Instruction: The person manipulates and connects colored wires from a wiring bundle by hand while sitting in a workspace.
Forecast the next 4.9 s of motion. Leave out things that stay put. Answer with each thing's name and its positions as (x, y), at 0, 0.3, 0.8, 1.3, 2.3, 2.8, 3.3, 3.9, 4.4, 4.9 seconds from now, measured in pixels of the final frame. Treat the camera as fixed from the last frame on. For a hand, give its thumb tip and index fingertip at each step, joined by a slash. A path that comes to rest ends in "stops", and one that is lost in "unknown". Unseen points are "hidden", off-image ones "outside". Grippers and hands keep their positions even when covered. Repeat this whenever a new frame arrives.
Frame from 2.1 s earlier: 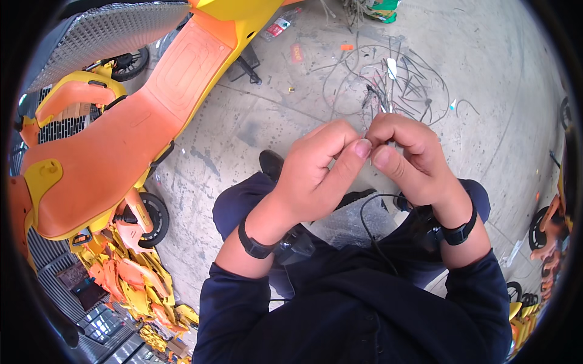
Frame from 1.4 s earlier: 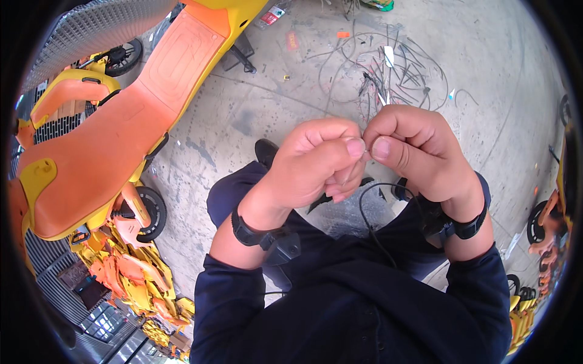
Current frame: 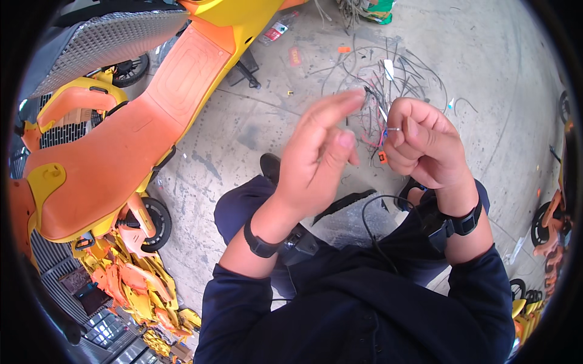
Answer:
thin red wire with stripped metal end: (392, 130) (376, 143) (361, 133) (359, 132) (356, 131) (357, 141) (351, 156) (352, 150) (352, 164) (374, 142)
left hand: (346, 130)/(348, 104) (368, 158)/(364, 133) (349, 138)/(344, 135) (355, 137)/(351, 130) (358, 138)/(354, 121) (353, 146)/(345, 143) (351, 144)/(346, 160) (330, 117)/(338, 158) (314, 106)/(329, 140) (365, 153)/(371, 130)
right hand: (413, 119)/(397, 138) (386, 136)/(381, 143) (375, 126)/(378, 142) (373, 132)/(368, 135) (357, 140)/(350, 145) (359, 150)/(357, 156) (367, 167)/(356, 174) (367, 170)/(353, 171) (365, 187)/(351, 186) (393, 156)/(380, 163)

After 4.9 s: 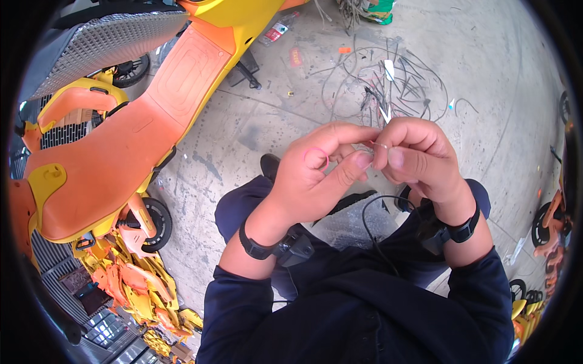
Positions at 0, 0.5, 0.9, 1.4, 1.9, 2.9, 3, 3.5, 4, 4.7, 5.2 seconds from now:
thin red wire with stripped metal end: (373, 144) (362, 137) (357, 137) (361, 135) (360, 139) (365, 141) (364, 140) (365, 138) (358, 128) (357, 139) (358, 139)
left hand: (365, 155)/(371, 131) (352, 146)/(354, 145) (350, 139)/(347, 135) (350, 138)/(351, 127) (352, 143)/(353, 131) (355, 140)/(354, 133) (355, 140)/(354, 133) (356, 139)/(354, 131) (348, 131)/(350, 120) (349, 144)/(354, 135) (346, 143)/(351, 137)
right hand: (393, 158)/(380, 165) (375, 133)/(369, 120) (375, 153)/(365, 145) (370, 143)/(360, 143) (370, 144)/(361, 144) (373, 145)/(366, 146) (372, 145)/(367, 146) (375, 145)/(366, 149) (369, 133)/(363, 131) (370, 142)/(366, 140) (369, 143)/(364, 145)

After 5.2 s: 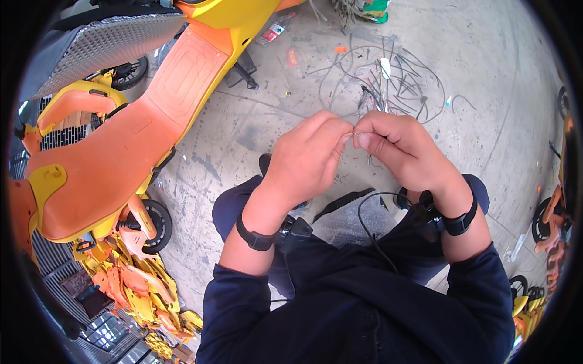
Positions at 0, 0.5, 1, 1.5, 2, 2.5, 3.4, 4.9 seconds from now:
thin red wire with stripped metal end: (353, 135) (354, 141) (353, 139) (353, 146) (353, 139) (353, 144) (359, 137) (358, 123)
left hand: (341, 139)/(347, 133) (342, 152)/(345, 145) (344, 143)/(344, 141) (344, 150)/(341, 147) (345, 141)/(346, 142) (346, 142)/(345, 142) (349, 141)/(352, 135) (342, 134)/(340, 115)
right hand: (364, 138)/(360, 140) (364, 146)/(362, 148) (363, 145)/(358, 147) (362, 152)/(358, 150) (362, 146)/(359, 145) (363, 148)/(359, 147) (369, 143)/(362, 149) (367, 140)/(356, 149)

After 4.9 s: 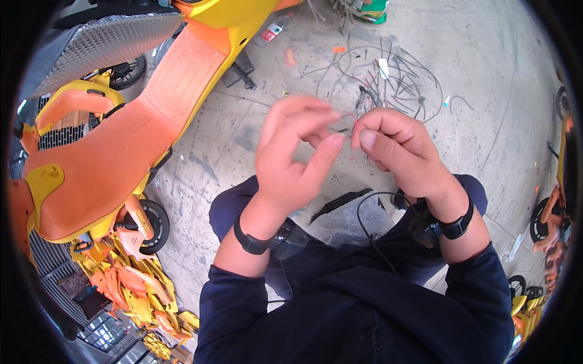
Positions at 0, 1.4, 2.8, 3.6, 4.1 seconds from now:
thin red wire with stripped metal end: (355, 123) (353, 128) (352, 161) (355, 154) (425, 112)
left hand: (339, 135)/(338, 115) (342, 135)/(345, 126) (348, 159)/(341, 169) (326, 138)/(324, 182) (278, 127)/(285, 167)
right hand: (365, 141)/(354, 150) (365, 138)/(359, 136) (355, 163)/(359, 172) (392, 137)/(378, 168) (443, 113)/(420, 131)

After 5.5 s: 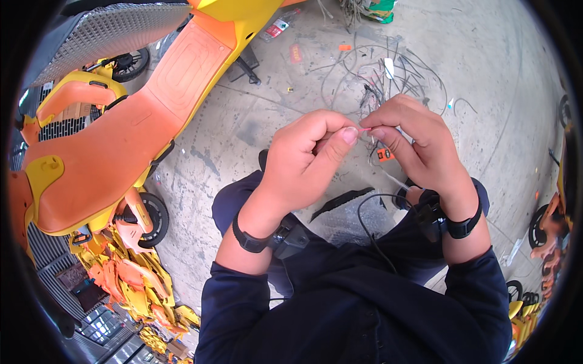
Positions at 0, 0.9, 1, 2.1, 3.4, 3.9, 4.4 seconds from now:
left hand: (352, 136)/(350, 135) (352, 129)/(347, 117) (353, 129)/(349, 117) (352, 131)/(352, 121) (355, 129)/(350, 136) (353, 131)/(345, 137) (342, 122)/(345, 141)
right hand: (378, 130)/(371, 122) (366, 134)/(357, 132) (366, 133)/(358, 131) (368, 132)/(364, 126) (368, 135)/(364, 139) (368, 140)/(366, 143) (378, 132)/(370, 139)

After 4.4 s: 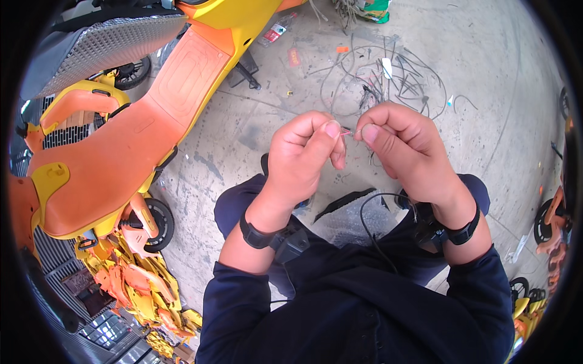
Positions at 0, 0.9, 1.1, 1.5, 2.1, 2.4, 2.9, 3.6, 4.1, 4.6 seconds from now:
thin red wire with stripped metal end: (351, 133) (365, 130) (390, 136) (422, 111) (434, 106) (452, 115) (429, 133) (364, 138) (373, 146) (375, 175)
left hand: (333, 124)/(337, 142) (347, 124)/(354, 103) (360, 163)/(364, 146) (334, 137)/(330, 133) (338, 134)/(334, 134) (340, 146)/(338, 145) (338, 154)/(337, 152) (358, 132)/(369, 146) (374, 153)/(362, 163) (374, 183)/(364, 189)
right hand: (370, 133)/(362, 140) (382, 127)/(373, 135) (418, 117)/(400, 127) (472, 105)/(450, 112) (489, 104)/(468, 104) (495, 110)/(474, 109) (446, 126)/(435, 130) (372, 144)/(370, 149) (383, 148)/(385, 147) (377, 168)/(379, 170)

